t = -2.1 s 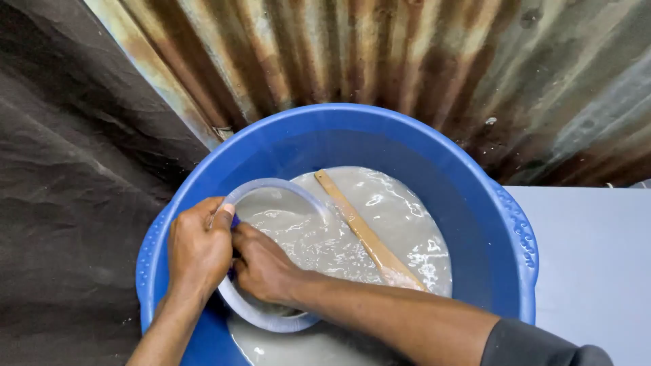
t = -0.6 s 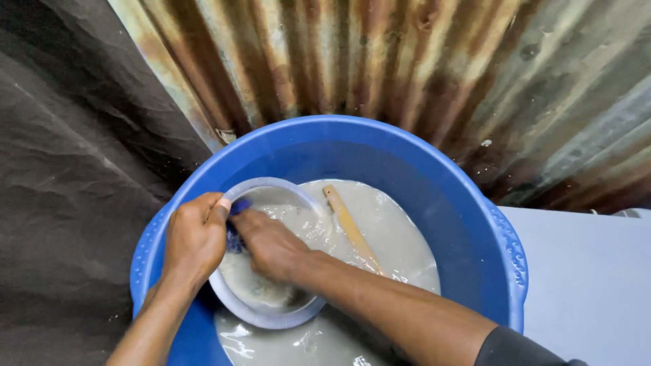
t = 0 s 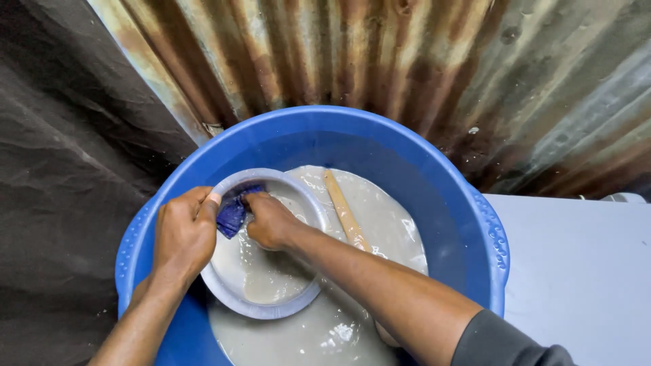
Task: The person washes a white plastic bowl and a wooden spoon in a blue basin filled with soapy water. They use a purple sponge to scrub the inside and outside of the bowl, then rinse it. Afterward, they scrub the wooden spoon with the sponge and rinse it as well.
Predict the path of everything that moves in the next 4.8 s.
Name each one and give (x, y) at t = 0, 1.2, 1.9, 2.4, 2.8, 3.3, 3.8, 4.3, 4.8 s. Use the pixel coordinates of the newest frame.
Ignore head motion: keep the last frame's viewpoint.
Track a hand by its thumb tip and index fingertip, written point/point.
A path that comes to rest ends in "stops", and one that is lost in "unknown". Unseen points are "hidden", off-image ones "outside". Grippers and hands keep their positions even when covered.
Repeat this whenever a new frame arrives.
silver metal bowl: (262, 244) (266, 231) (266, 235) (275, 228) (270, 231) (264, 230) (273, 257) (272, 243) (268, 248)
purple sponge: (234, 212) (227, 202) (225, 185) (223, 172) (298, 168) (321, 204) (224, 222) (218, 229) (211, 236)
left hand: (211, 198)/(225, 192) (210, 189)/(225, 188) (212, 193)/(224, 189) (227, 214)/(233, 193) (229, 220)/(237, 182) (220, 199)/(219, 176) (217, 187)/(233, 188) (207, 189)/(223, 190) (206, 189)/(224, 192)
right hand: (250, 223)/(244, 209) (223, 245)/(212, 228) (243, 247)/(221, 237) (235, 182)/(231, 163) (298, 181)/(309, 175) (290, 233)/(294, 231) (225, 243)/(222, 236) (213, 234)/(216, 219) (212, 243)/(207, 229)

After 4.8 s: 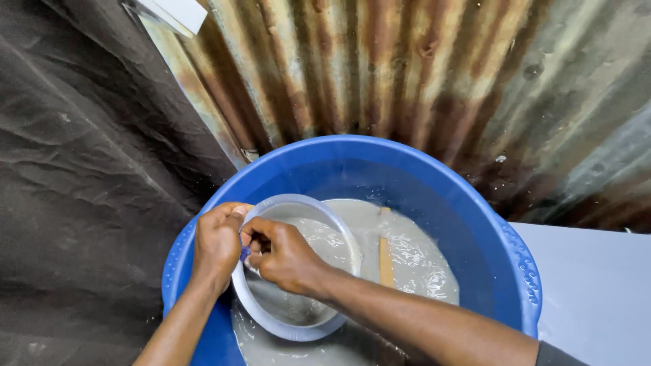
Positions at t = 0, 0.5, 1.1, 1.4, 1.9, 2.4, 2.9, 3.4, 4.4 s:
silver metal bowl: (296, 267) (291, 281) (291, 270) (290, 269) (289, 268) (298, 259) stops
purple sponge: (245, 253) (250, 243) (254, 232) (253, 238) (260, 225) (300, 222) (265, 240) (263, 253) (259, 277)
left hand: (242, 210)/(258, 213) (260, 216)/(268, 212) (249, 217)/(256, 207) (247, 219)/(256, 209) (248, 216)/(256, 207) (256, 218)/(262, 207) (248, 217)/(257, 208) (253, 216)/(256, 207) (247, 216)/(255, 210)
right hand: (245, 260)/(242, 247) (269, 293)/(250, 294) (267, 272)/(259, 255) (263, 278)/(253, 263) (263, 259)/(257, 247) (305, 259)/(303, 251) (283, 253)/(262, 232) (270, 287)/(259, 279) (259, 289)/(254, 286)

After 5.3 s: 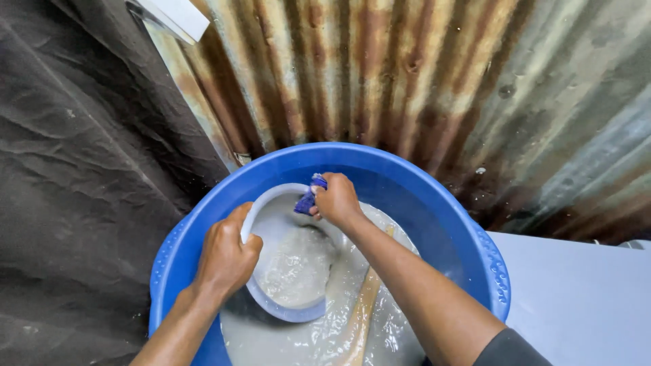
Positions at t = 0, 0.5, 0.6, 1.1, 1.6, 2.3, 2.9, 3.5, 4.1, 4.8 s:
silver metal bowl: (293, 252) (271, 264) (274, 265) (271, 214) (276, 201) (295, 243) (298, 246) (300, 243) (291, 207) (271, 204)
purple sponge: (309, 196) (265, 202) (269, 206) (332, 190) (359, 217) (318, 239) (273, 293) hidden hidden (259, 221)
left hand: (253, 238)/(259, 205) (252, 229)/(253, 221) (254, 231)/(255, 224) (237, 231)/(242, 234) (230, 226)/(239, 243) (240, 234)/(250, 217) (250, 237)/(266, 219) (254, 237)/(272, 224) (253, 231)/(258, 244) (215, 216)/(216, 222)
right hand: (312, 189)/(311, 189) (261, 209)/(258, 202) (267, 209)/(265, 205) (328, 182)/(330, 178) (346, 197)/(342, 191) (312, 229)/(316, 217) (279, 289)/(279, 288) (275, 278)/(276, 277) (306, 230)/(311, 230) (267, 249)/(258, 237)

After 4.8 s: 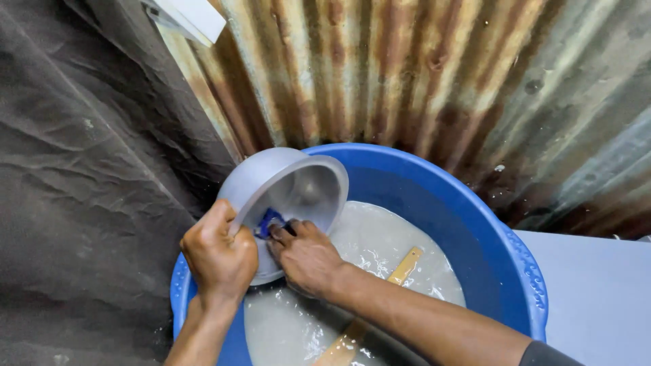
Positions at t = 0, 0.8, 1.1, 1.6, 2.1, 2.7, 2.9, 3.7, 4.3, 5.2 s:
silver metal bowl: (285, 206) (281, 202) (285, 208) (276, 202) (274, 201) (285, 206) (281, 210) (289, 210) (261, 197) (255, 184)
purple sponge: (270, 224) (261, 225) (243, 223) (266, 198) (284, 187) (288, 172) (290, 214) (249, 249) (290, 240) hidden
left hand: (228, 221)/(230, 228) (222, 228)/(219, 226) (224, 228)/(226, 220) (222, 230)/(222, 215) (220, 232)/(221, 216) (227, 230)/(230, 216) (224, 231)/(224, 225) (238, 200)/(230, 226) (205, 202)/(204, 222) (199, 224)/(199, 224)
right hand: (280, 252)/(269, 239) (275, 234)/(268, 230) (256, 250)/(239, 222) (266, 231)/(264, 204) (280, 215)/(283, 193) (303, 208)/(291, 176) (300, 236)/(300, 233) (248, 256)/(245, 242) (296, 256)/(296, 243) (304, 234)/(295, 231)

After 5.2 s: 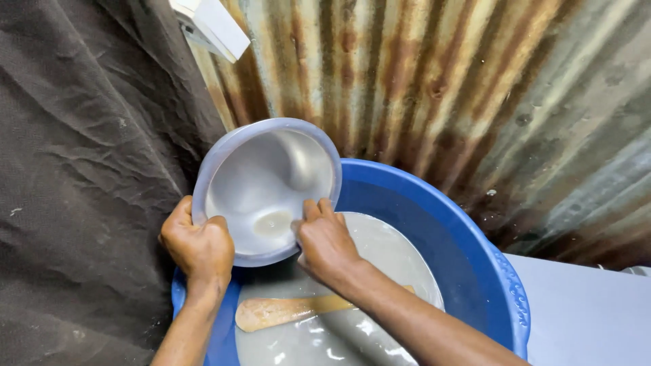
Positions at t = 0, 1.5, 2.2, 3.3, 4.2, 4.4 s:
silver metal bowl: (267, 192) (311, 265) (277, 205) (284, 211) (271, 203) (268, 201)
purple sponge: hidden (305, 194) (357, 204) (368, 146) (265, 257) (231, 256)
left hand: (211, 226)/(211, 226) (255, 246)/(247, 241) (228, 232)/(218, 230) (223, 221)/(219, 226) (219, 197)/(199, 237) (215, 198)/(198, 236)
right hand: (308, 245)/(300, 241) (299, 201)/(298, 190) (343, 191)/(362, 184) (350, 141)/(358, 122) (289, 272)/(266, 262) (251, 284)/(225, 258)

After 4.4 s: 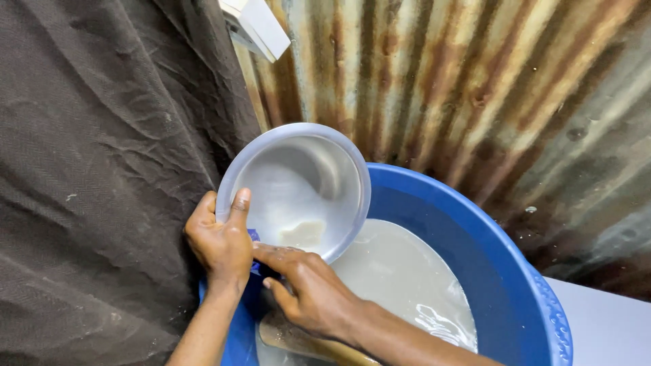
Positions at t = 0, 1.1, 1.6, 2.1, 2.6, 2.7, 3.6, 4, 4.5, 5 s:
silver metal bowl: (293, 197) (326, 205) (323, 215) (330, 227) (343, 236) (349, 233) (321, 208) (321, 208) (308, 218) (321, 228)
purple sponge: (254, 249) (283, 240) (289, 240) (314, 263) (296, 210) (308, 195) (370, 206) (384, 252) (388, 235) (407, 320)
left hand: (242, 191)/(224, 227) (277, 192)/(274, 207) (264, 223)/(270, 214) (272, 229)/(276, 221) (287, 237)/(296, 210) (290, 241)/(293, 220) (270, 226)/(272, 247) (299, 229)/(309, 244) (253, 225)/(246, 229) (275, 217)/(267, 204)
right hand: (272, 279)/(248, 251) (293, 258)/(271, 230) (301, 260)/(277, 246) (320, 267)/(333, 261) (310, 229)/(288, 206) (318, 211)/(313, 182) (350, 245)/(353, 226) (381, 251)/(374, 250) (391, 213)/(392, 223) (388, 278)/(392, 277)

